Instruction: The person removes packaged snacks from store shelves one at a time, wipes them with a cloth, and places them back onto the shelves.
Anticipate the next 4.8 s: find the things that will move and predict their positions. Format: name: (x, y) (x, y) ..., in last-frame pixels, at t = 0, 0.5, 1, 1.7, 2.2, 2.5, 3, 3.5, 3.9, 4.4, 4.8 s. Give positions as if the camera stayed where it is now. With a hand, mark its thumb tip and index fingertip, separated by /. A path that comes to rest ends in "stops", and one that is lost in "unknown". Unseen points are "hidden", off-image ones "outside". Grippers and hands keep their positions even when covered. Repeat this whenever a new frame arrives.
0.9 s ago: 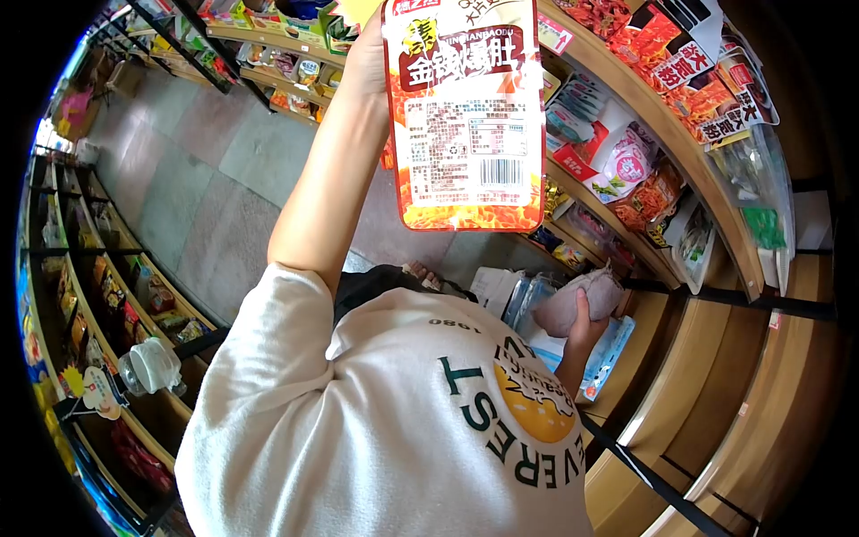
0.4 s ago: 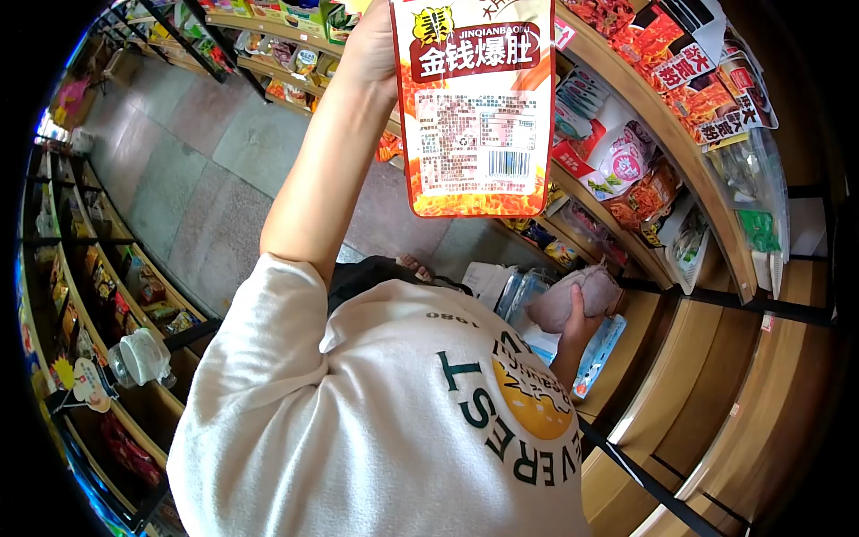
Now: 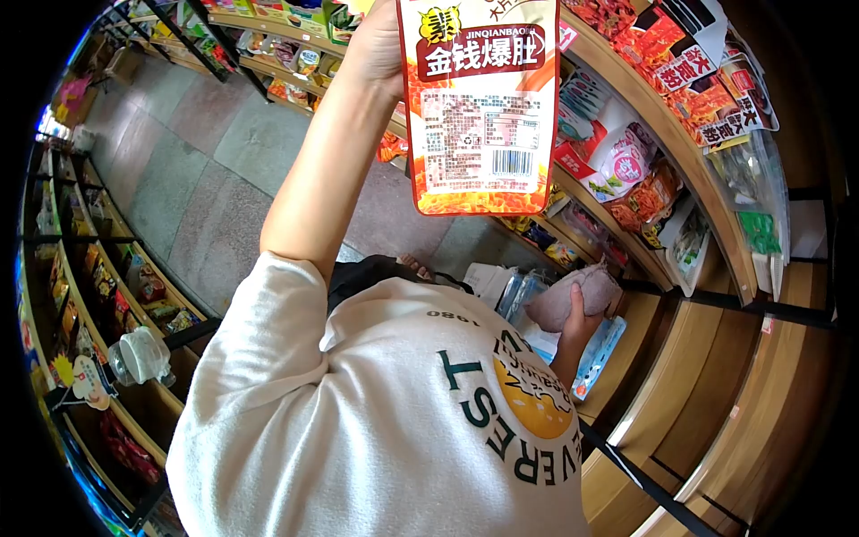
red and cream snack packet: (479, 94) (475, 86) (467, 76) (462, 43) (637, 134) (629, 128) (583, 114) outside outside outside hidden
grayish-purple cloth: (573, 298) (572, 295) (571, 289) (579, 285) (656, 146) (660, 164) (632, 137) (622, 236) (603, 242) (555, 189) (489, 118)
left hand: outside outside outside outside (645, 75)/(642, 69) (616, 99)/(605, 36) (550, 72)/(547, 69) unknown
right hand: (577, 286)/(592, 280) (577, 282)/(595, 277) (576, 276)/(594, 273) (575, 276)/(593, 266) (591, 160)/(641, 124) (619, 150)/(627, 135) (604, 136)/(605, 115) (626, 231)/(635, 217) (615, 239)/(619, 223) (570, 181)/(578, 168) (497, 108)/(525, 109)

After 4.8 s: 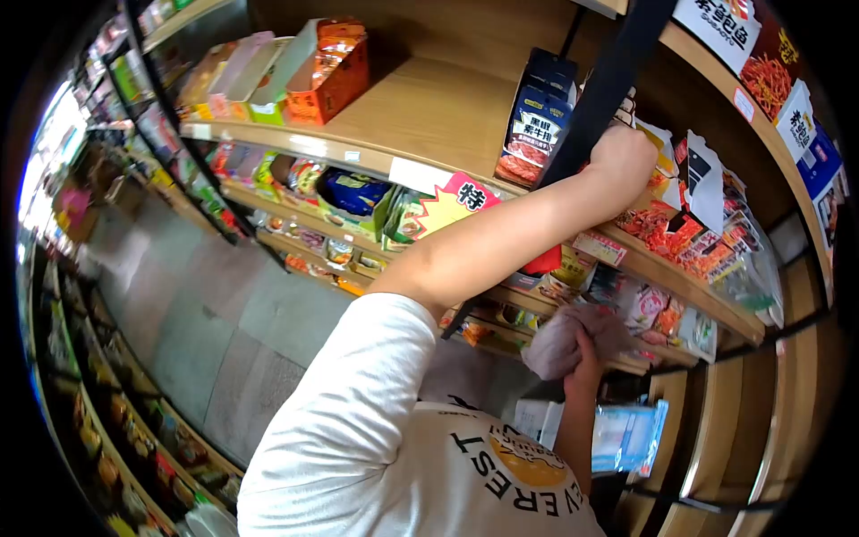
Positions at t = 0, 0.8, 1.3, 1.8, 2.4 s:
grayish-purple cloth: (570, 338) (549, 336) (552, 332) (553, 330) (549, 350)
left hand: (630, 168)/(631, 162) (652, 148)/(660, 143) (648, 151)/(656, 145) (638, 124)/(649, 98) (532, 108)/(537, 104)
right hand: (580, 334)/(592, 319) (561, 333)/(571, 318) (571, 324)/(574, 313) (565, 327)/(582, 315) (566, 341)/(572, 329)

